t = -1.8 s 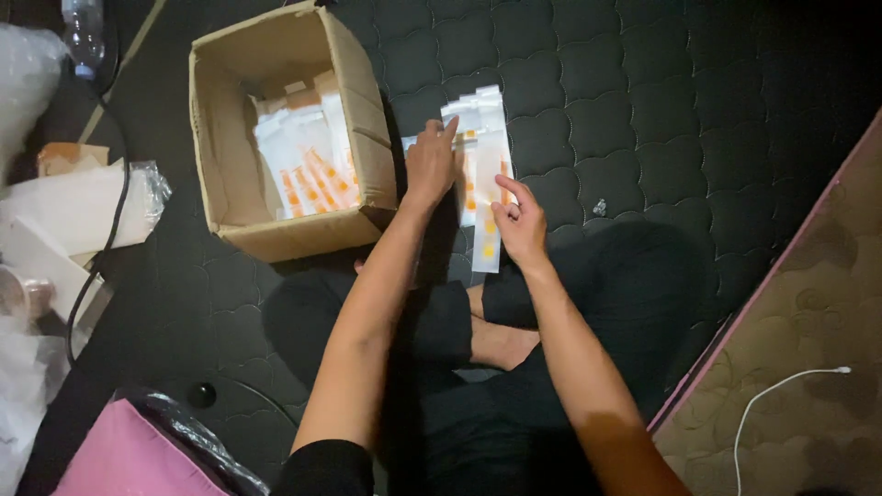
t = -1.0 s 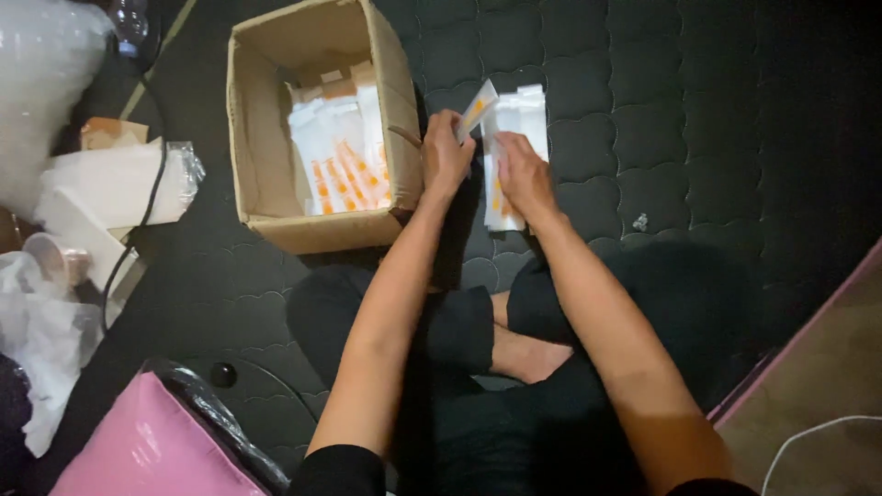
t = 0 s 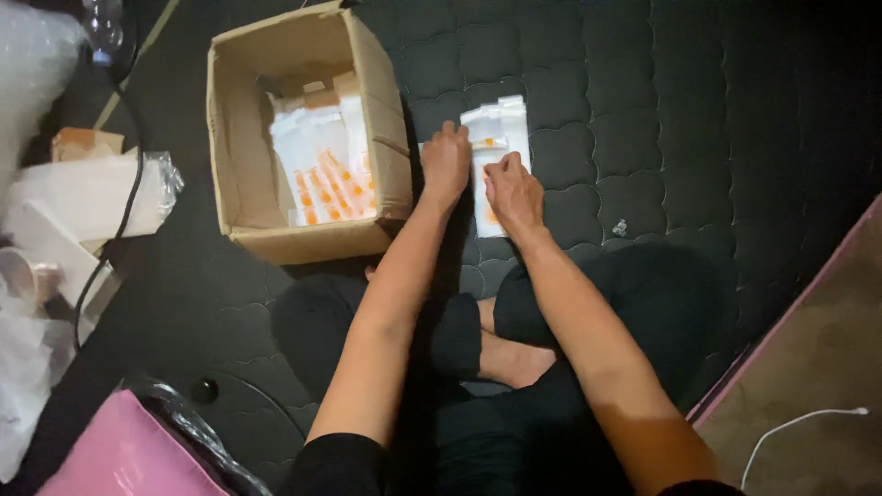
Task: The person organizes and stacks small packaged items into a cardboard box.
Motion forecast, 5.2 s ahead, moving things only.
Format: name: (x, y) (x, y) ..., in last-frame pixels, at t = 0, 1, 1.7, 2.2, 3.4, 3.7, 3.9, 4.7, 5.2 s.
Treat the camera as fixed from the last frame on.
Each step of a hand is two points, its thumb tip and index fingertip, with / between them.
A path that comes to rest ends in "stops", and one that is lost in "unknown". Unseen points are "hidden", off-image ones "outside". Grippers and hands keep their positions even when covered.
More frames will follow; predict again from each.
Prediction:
frosted plastic sleeve with orange print: hidden (311, 123) (273, 119) (308, 163) (493, 226) (496, 225) (495, 225) (493, 214) (490, 214)
left hand: (456, 139)/(459, 144) (283, 119)/(291, 106) (272, 119)/(238, 110) (286, 156)/(290, 163) (435, 225)/(440, 228) (438, 225)/(442, 230) (437, 225)/(441, 230) (430, 222)/(436, 226) (470, 246)/(466, 243)
right hand: (487, 180)/(489, 172) (330, 131)/(313, 111) (273, 116)/(278, 124) (335, 164)/(339, 161) (568, 220)/(568, 211) (573, 216)/(572, 207) (572, 217)/(572, 208) (566, 209)/(561, 205) (477, 215)/(482, 218)

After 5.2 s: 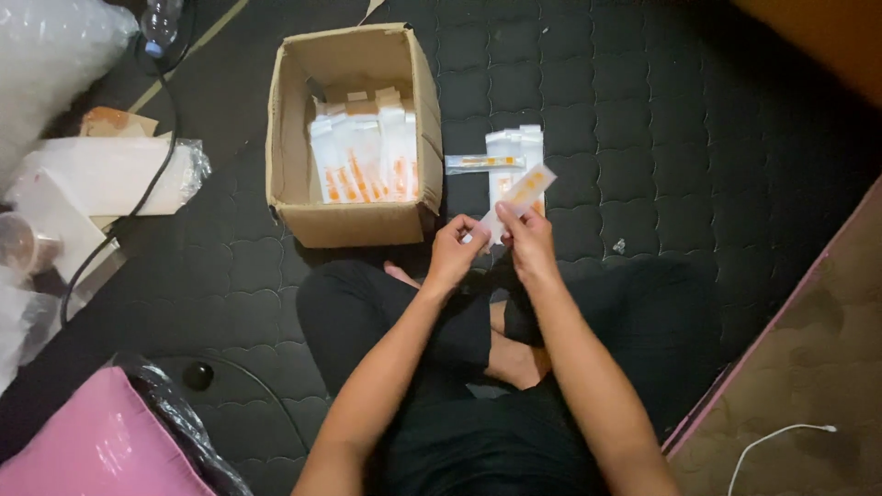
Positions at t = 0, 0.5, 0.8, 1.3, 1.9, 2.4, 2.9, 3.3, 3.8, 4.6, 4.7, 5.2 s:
frosted plastic sleeve with orange print: (510, 207) (515, 232) (526, 224) (522, 240) (521, 242) (516, 242) (509, 226) (515, 240) (553, 229) (531, 213) stops
left hand: (488, 234)/(485, 233) (510, 269)/(507, 270) (514, 286)/(513, 286) (510, 298)/(509, 298) (510, 299)/(510, 300) (506, 199)/(502, 197) (485, 175)/(484, 177) (490, 175)/(490, 176) (479, 221)/(474, 216) (458, 220)/(456, 221) stops
right hand: (499, 205)/(503, 210) (515, 230)/(513, 234) (520, 181)/(522, 193) (522, 185)/(522, 192) (519, 188)/(517, 194) (502, 207)/(503, 217) (511, 243)/(512, 246) (528, 283)/(524, 278) (604, 235)/(607, 234) (564, 213)/(565, 217) (577, 210)/(579, 216) (574, 216)/(575, 217)

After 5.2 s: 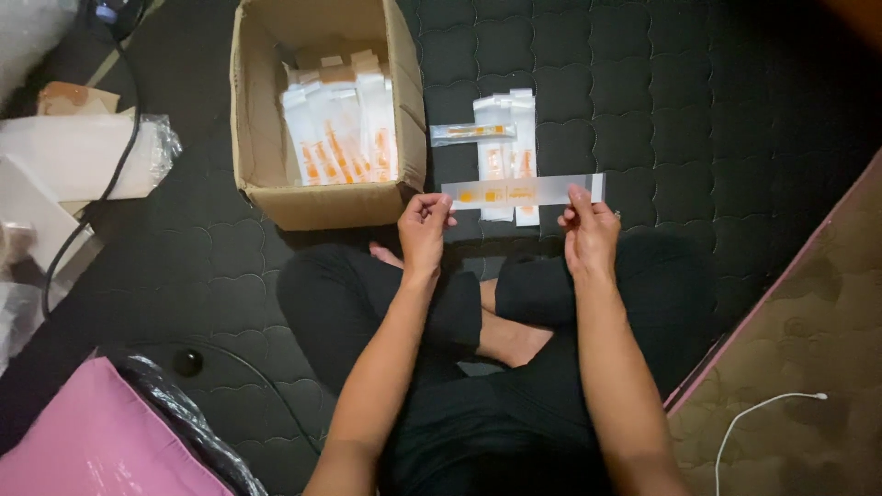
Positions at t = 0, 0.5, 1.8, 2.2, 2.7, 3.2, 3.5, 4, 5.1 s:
frosted plastic sleeve with orange print: (524, 192) (536, 200) (495, 205) (491, 205) (489, 205) (518, 233) (513, 209) (484, 211) (491, 224)
left hand: (448, 199)/(446, 199) (465, 229)/(464, 224) (483, 146)/(482, 148) (481, 145)/(481, 148) (481, 144)/(481, 147) (497, 208)/(495, 211) (480, 159)/(505, 160) (486, 151)/(488, 160) (486, 154)/(488, 161)
right hand: (574, 190)/(574, 190) (584, 178)/(584, 179) (505, 278)/(502, 264) (502, 277)/(499, 270) (501, 278)/(497, 280) (526, 249)/(525, 254) (529, 172)/(506, 174) (496, 210)/(483, 213) (516, 288)/(500, 291)

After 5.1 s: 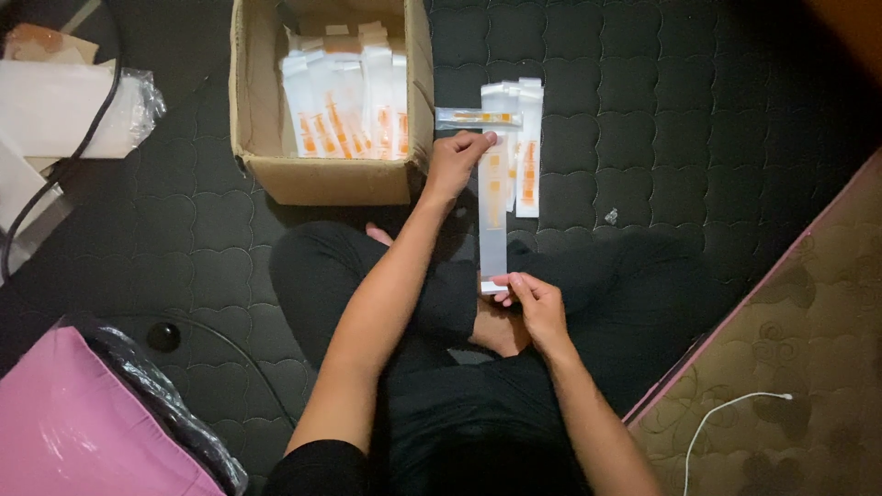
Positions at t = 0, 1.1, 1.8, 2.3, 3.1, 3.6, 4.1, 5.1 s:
frosted plastic sleeve with orange print: (492, 211) (545, 196) (521, 182) (529, 186) (530, 187) (529, 186) (556, 201) (504, 205)
left hand: (494, 138)/(495, 146) (472, 170)/(472, 167) (453, 183)/(453, 185) (454, 184)/(456, 185) (455, 185)/(455, 185) (454, 184)/(455, 185) (494, 229)/(490, 230) (498, 147)/(497, 150)
right hand: (512, 277)/(495, 278) (592, 237)/(582, 224) (524, 182)/(524, 189) (581, 184)/(581, 191) (579, 184)/(578, 189) (579, 185)/(578, 190) (612, 167)/(604, 167) (503, 267)/(500, 261)

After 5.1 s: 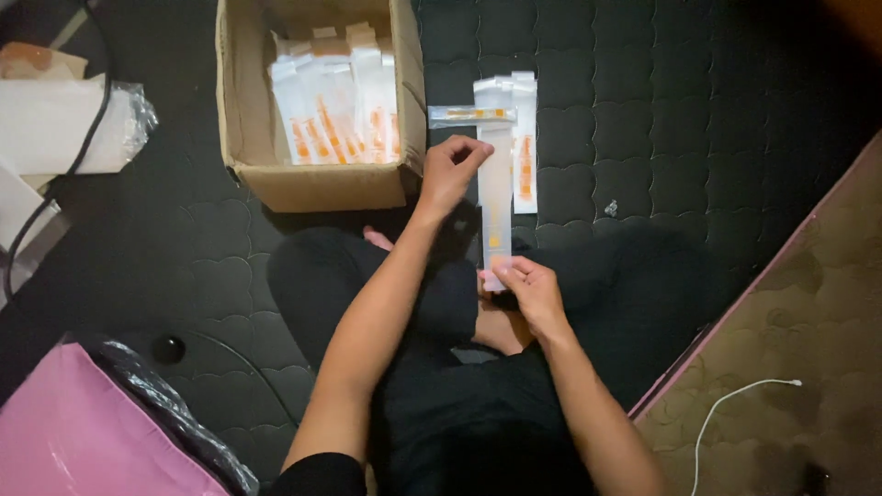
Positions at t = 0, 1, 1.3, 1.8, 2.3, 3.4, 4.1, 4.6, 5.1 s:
frosted plastic sleeve with orange print: (496, 207) (494, 204) (494, 206) (522, 200) (484, 190) (499, 184) (501, 184) (503, 198) (506, 200)
left hand: (488, 149)/(487, 152) (484, 146)/(484, 150) (485, 146)/(484, 148) (466, 178)/(461, 178) (453, 194)/(449, 200) (444, 194)/(444, 196) (448, 193)/(447, 197) (481, 202)/(474, 201) (514, 186)/(508, 193)
right hand: (499, 269)/(495, 263) (500, 271)/(495, 268) (500, 273)/(495, 269) (582, 235)/(576, 237) (478, 189)/(469, 192) (573, 179)/(562, 179) (577, 181)/(567, 177) (477, 218)/(482, 193) (501, 196)/(504, 201)

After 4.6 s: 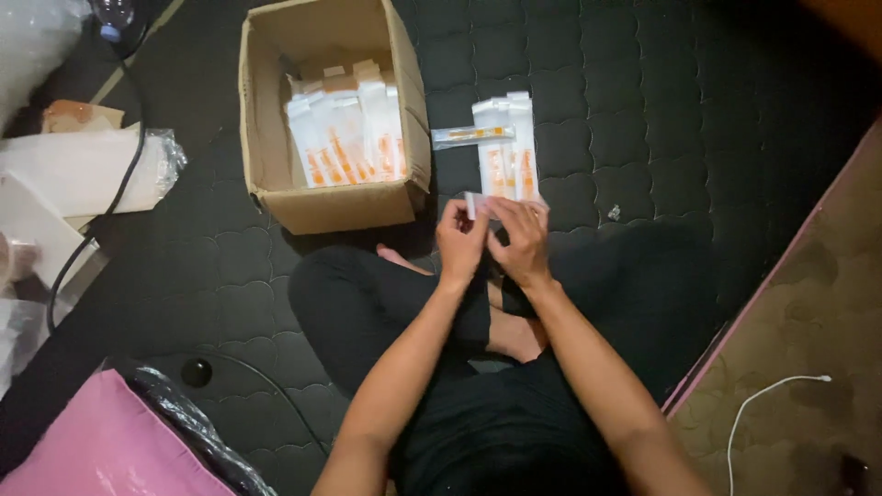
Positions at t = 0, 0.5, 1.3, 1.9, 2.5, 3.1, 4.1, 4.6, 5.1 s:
frosted plastic sleeve with orange print: (506, 205) (506, 206) (495, 201) (508, 199) (519, 206) (549, 173) (536, 173) (535, 157) (535, 157)
left hand: (485, 210)/(478, 210) (514, 193)/(510, 200) (495, 144)/(494, 143) (512, 143)/(510, 145) (464, 141)/(468, 116) (470, 148)/(467, 132) (509, 130)/(510, 105) (318, 44)/(313, 43) (336, 111)/(337, 100)
right hand: (482, 226)/(485, 202) (504, 203)/(507, 208) (498, 262)/(499, 252) (506, 216)/(511, 210) (516, 205)/(530, 183) (538, 164)/(554, 142) (518, 143)/(524, 131) (347, 99)/(344, 78) (391, 112)/(391, 90)

